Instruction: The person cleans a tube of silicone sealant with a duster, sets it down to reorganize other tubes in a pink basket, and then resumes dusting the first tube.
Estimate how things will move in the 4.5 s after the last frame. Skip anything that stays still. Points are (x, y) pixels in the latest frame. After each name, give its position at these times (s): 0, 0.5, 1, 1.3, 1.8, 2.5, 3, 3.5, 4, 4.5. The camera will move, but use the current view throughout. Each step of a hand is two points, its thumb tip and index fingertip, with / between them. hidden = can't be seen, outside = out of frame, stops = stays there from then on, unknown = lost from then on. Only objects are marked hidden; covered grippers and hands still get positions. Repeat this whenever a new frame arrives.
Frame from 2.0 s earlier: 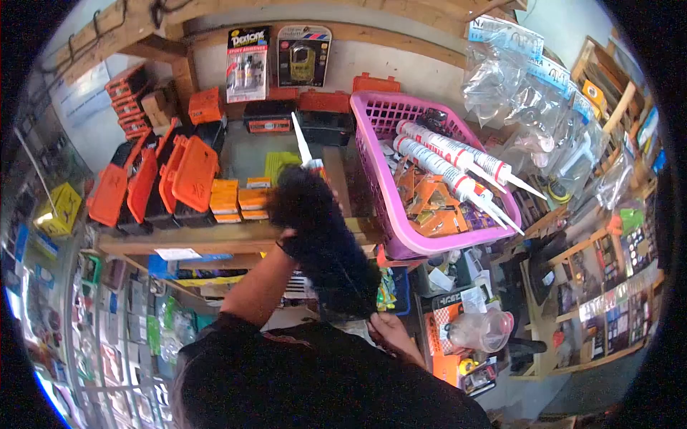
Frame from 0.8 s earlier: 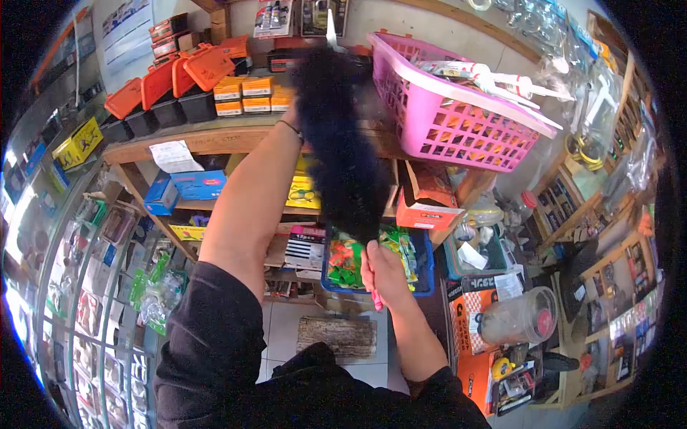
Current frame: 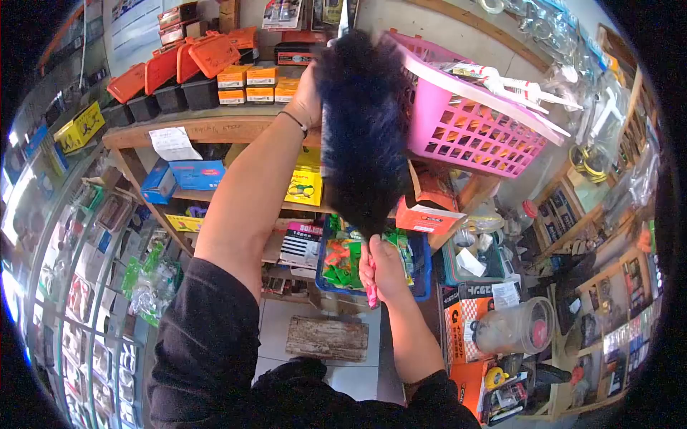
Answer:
white silicone sealant tube: (342, 26) (354, 34) (346, 22) (360, 68) (349, 35) (334, 22) (321, 66) (344, 69) (325, 77) (335, 47)
black feather duster with pink handle: (365, 139) (341, 150) (348, 139) (332, 137) (364, 133) (333, 125) (361, 118) (322, 137) (359, 134) (329, 147)
left hand: (324, 52)/(357, 57) (339, 54)/(369, 57) (320, 47)/(353, 50) (345, 61)/(365, 73) (337, 53)/(365, 63) (316, 49)/(354, 48) (319, 40)/(356, 40) (340, 76)/(353, 75) (335, 49)/(363, 52) (325, 46)/(356, 49)
right hand: (377, 235)/(368, 259) (377, 243)/(372, 267) (367, 239)/(360, 267) (359, 238)/(349, 264) (352, 238)/(338, 260) (355, 227)/(347, 257) (368, 220)/(355, 256) (352, 227)/(343, 266) (376, 234)/(374, 264) (380, 240)/(377, 271)

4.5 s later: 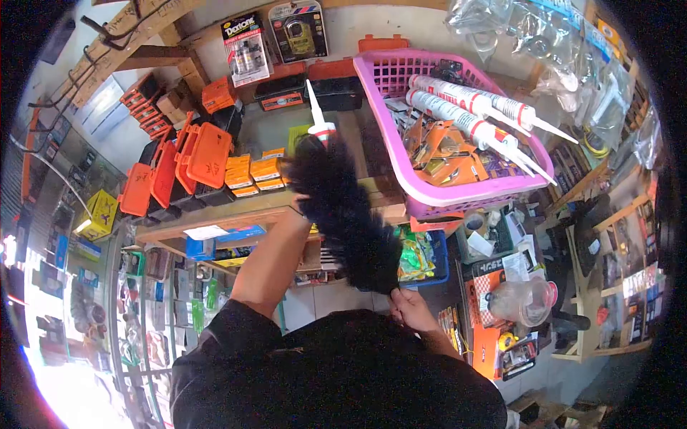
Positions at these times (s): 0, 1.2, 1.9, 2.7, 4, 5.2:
white silicone sealant tube: (322, 133) (329, 123) (332, 144) (318, 118) (334, 163) (328, 174)
black feather duster with pink handle: (343, 218) (343, 209) (335, 217) (358, 199) (326, 223) (365, 194)
left hand: (313, 135)/(343, 129) (314, 143)/(347, 133) (314, 141)/(338, 143) (310, 131)/(341, 125) (308, 138)/(347, 142) (312, 133)/(350, 131)
right hand: (395, 289)/(395, 309) (384, 285)/(383, 304) (382, 290)/(383, 307) (388, 281)/(385, 301) (379, 292)/(379, 312) (384, 278)/(378, 300)

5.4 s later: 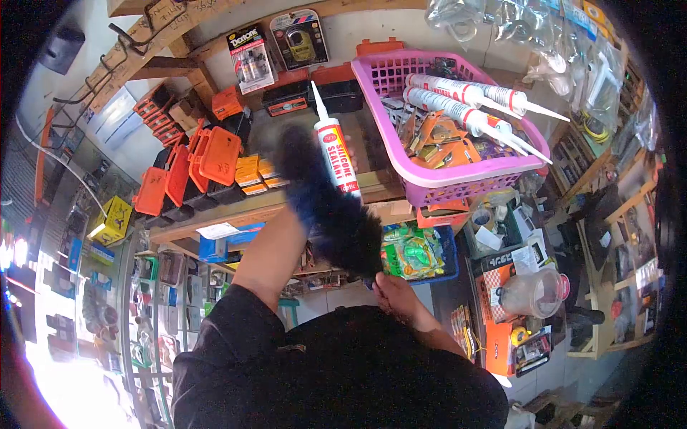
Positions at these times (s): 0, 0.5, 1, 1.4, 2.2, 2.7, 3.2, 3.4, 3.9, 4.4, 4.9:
white silicone sealant tube: (339, 163) (323, 115) (344, 158) (324, 131) (322, 109) (327, 136) (330, 126) (344, 164) (339, 155) (329, 164) (346, 160)
black feather duster with pink handle: (327, 209) (359, 187) (340, 207) (363, 191) (351, 202) (362, 187) (342, 205) (373, 186) (335, 214) (364, 183) (333, 205)
left hand: (317, 132)/(348, 138) (318, 134)/(347, 138) (316, 130)/(349, 141) (313, 129)/(350, 128) (328, 143)/(347, 144) (323, 128)/(352, 128) (317, 132)/(346, 140) (315, 119)/(354, 124) (315, 131)/(346, 141) (320, 132)/(352, 129) (321, 147)/(345, 142)
right hand: (380, 273)/(380, 294) (384, 272)/(380, 293) (387, 275)/(386, 296) (392, 272)/(389, 292) (398, 275)/(396, 291) (393, 273)/(392, 290) (390, 271)/(391, 289) (398, 263)/(397, 284) (391, 276)/(392, 294) (393, 264)/(389, 284) (386, 275)/(386, 297)

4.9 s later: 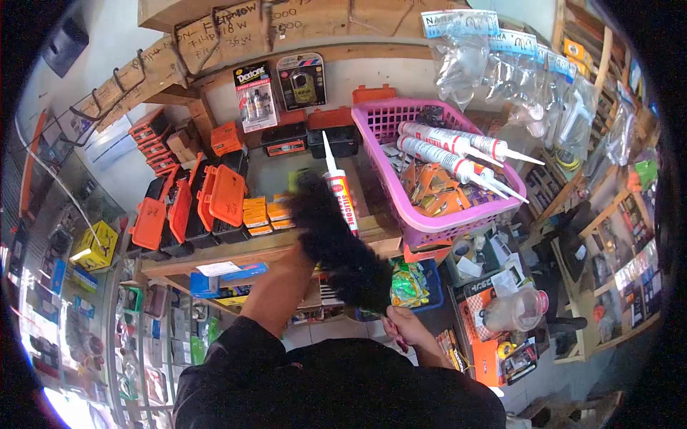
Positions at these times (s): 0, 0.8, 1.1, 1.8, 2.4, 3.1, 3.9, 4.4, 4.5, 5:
white silicone sealant tube: (345, 204) (335, 208) (329, 156) (336, 157) (336, 157) (331, 159) (332, 156) (331, 157) (346, 219) (330, 161)
black feather duster with pink handle: (339, 247) (368, 233) (359, 236) (346, 241) (348, 238) (360, 240) (364, 233) (354, 240) (380, 235) (350, 247)
left hand: (322, 191)/(344, 187) (327, 183)/(350, 184) (323, 183)/(350, 179) (324, 188)/(351, 191) (333, 182)/(352, 186) (320, 177)/(352, 175) (328, 178)/(357, 183) (331, 179)/(352, 186) (324, 180)/(347, 186) (321, 182)/(352, 185)
right hand: (390, 306)/(390, 326) (386, 307)/(381, 327) (378, 308)/(373, 328) (377, 308)/(373, 329) (374, 311)/(373, 333) (382, 315)/(377, 334) (380, 308)/(376, 329) (377, 313)/(374, 332) (387, 309)/(377, 327) (379, 318)/(376, 338)

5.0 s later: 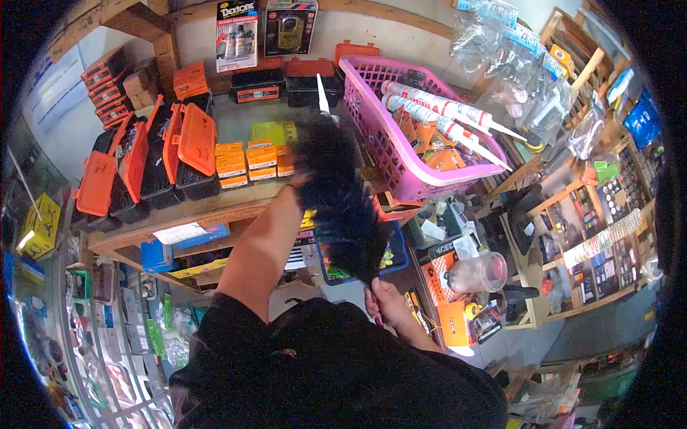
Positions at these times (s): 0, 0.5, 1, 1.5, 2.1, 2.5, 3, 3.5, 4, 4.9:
white silicone sealant tube: (324, 105) (329, 114) (323, 101) (328, 119) (321, 106) (331, 156) (324, 102) (330, 165) (337, 165) (334, 150)
black feather duster with pink handle: (339, 201) (354, 197) (351, 189) (340, 202) (343, 190) (326, 207) (345, 191) (361, 183) (370, 187) (331, 201)
left hand: (313, 127)/(344, 133) (318, 121)/(352, 126) (312, 127)/(342, 133) (318, 126)/(345, 134) (312, 131)/(337, 132) (315, 140)/(340, 138) (317, 122)/(345, 130) (317, 122)/(347, 125) (332, 131)/(344, 138) (307, 132)/(338, 134)
right hand: (375, 278)/(372, 300) (380, 275)/(376, 296) (386, 264)/(384, 284) (383, 267)/(386, 286) (382, 262)/(384, 281) (380, 269)/(381, 289) (380, 265)/(378, 284) (382, 263)/(379, 282) (395, 261)/(389, 279) (383, 265)/(384, 287)

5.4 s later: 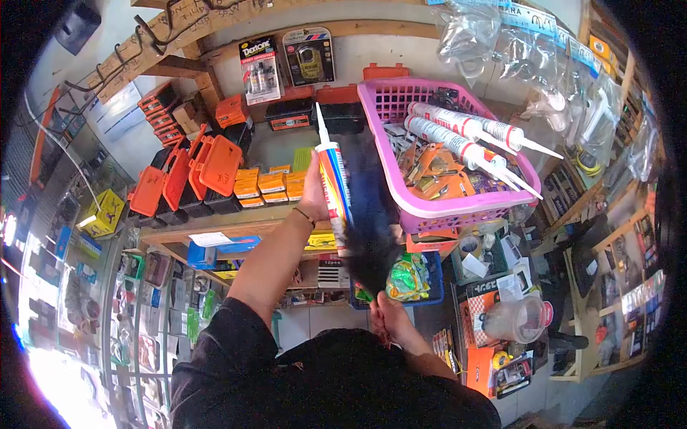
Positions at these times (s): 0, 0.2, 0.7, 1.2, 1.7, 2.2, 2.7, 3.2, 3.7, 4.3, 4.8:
white silicone sealant tube: (335, 189) (325, 134) (338, 186) (336, 190) (341, 190) (332, 156) (334, 141) (341, 188) (334, 187) (338, 195) (331, 131)
black feather duster with pink handle: (370, 217) (336, 221) (326, 231) (372, 219) (311, 247) (358, 218) (359, 219) (326, 244) (363, 222) (364, 216) (347, 219)
right hand: (381, 293)/(377, 313) (371, 298)/(371, 315) (373, 299)/(373, 319) (386, 294)/(378, 313) (374, 306)/(375, 323) (379, 299)/(378, 319) (386, 297)/(384, 316) (382, 306)/(381, 325) (384, 299)/(379, 318) (383, 296)/(379, 314) (378, 295)/(375, 315)

